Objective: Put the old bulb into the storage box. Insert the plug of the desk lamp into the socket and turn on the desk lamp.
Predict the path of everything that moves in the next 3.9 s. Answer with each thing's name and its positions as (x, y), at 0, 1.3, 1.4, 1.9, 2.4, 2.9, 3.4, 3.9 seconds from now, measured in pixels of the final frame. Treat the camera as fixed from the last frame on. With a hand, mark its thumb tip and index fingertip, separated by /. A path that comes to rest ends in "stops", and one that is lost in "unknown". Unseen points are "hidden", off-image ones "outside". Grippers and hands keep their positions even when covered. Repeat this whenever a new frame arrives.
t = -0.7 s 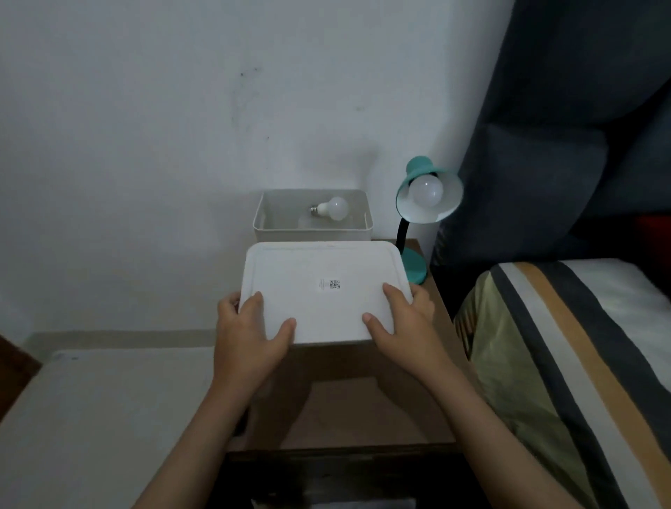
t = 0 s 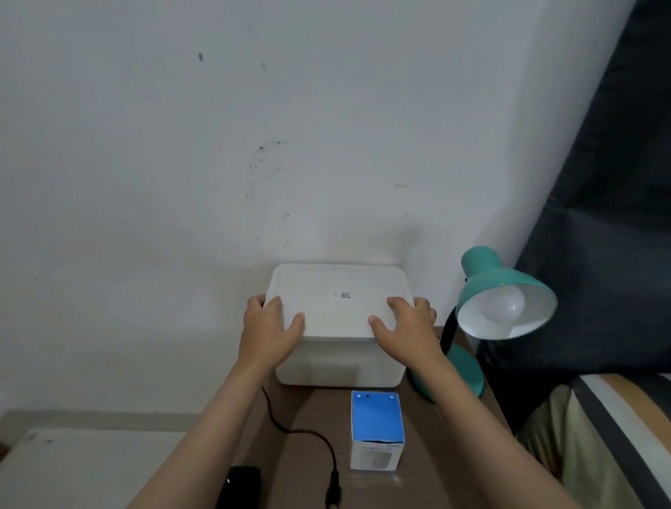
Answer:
black lamp plug with cord: (333, 491) (332, 497) (333, 497) (328, 500) outside outside (238, 492) (235, 490)
left hand: (302, 314)/(285, 315) outside/(213, 502) outside outside outside outside outside outside
right hand: (372, 315)/(391, 298) (318, 496)/(313, 488) (321, 499)/(322, 485) (319, 506)/(325, 491) outside/(294, 503) outside/(291, 496) (233, 491)/(235, 483) (233, 489)/(238, 493)

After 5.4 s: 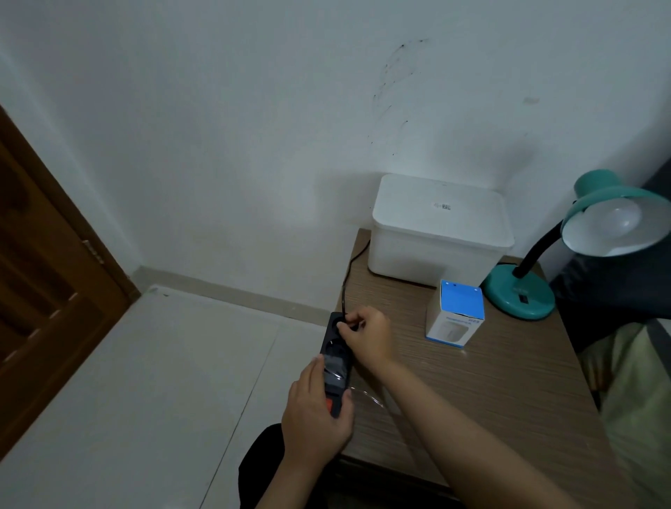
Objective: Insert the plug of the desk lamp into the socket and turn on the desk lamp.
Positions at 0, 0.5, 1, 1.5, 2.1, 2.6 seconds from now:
left hand: (352, 397)/(325, 360) (347, 392)/(321, 357) (512, 382)/(504, 352) (514, 316)/(500, 288) stops
right hand: (340, 324)/(345, 324) (367, 348)/(364, 336) (543, 353)/(540, 347) (524, 308)/(523, 296) stops

